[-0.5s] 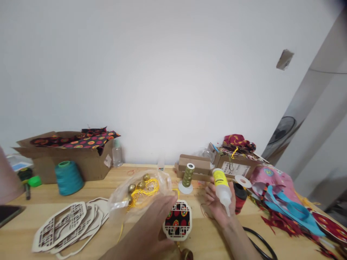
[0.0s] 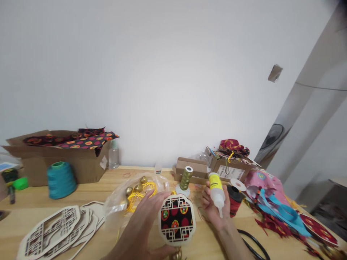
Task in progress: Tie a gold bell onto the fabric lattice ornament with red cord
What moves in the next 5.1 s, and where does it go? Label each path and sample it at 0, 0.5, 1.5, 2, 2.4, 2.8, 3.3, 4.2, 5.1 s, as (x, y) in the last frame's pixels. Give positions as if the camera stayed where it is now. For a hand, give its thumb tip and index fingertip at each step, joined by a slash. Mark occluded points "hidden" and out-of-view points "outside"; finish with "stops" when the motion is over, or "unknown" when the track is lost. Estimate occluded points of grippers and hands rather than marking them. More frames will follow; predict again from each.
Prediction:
glue bottle with yellow label: (216, 191) (216, 190) (217, 191) (220, 191) (221, 191) (219, 191) (217, 191) (212, 191) (209, 193)
fabric lattice ornament with gold bell: (177, 220) (162, 211) (126, 189) (143, 210) outside (186, 257) outside (181, 233) (182, 232)
right hand: (221, 184)/(210, 184) (221, 184)/(209, 184) (220, 186)/(211, 183) (224, 186)/(214, 182) (225, 184)/(215, 184) (224, 183)/(213, 184) (221, 184)/(211, 184) (216, 183)/(206, 185) (212, 183)/(202, 186)

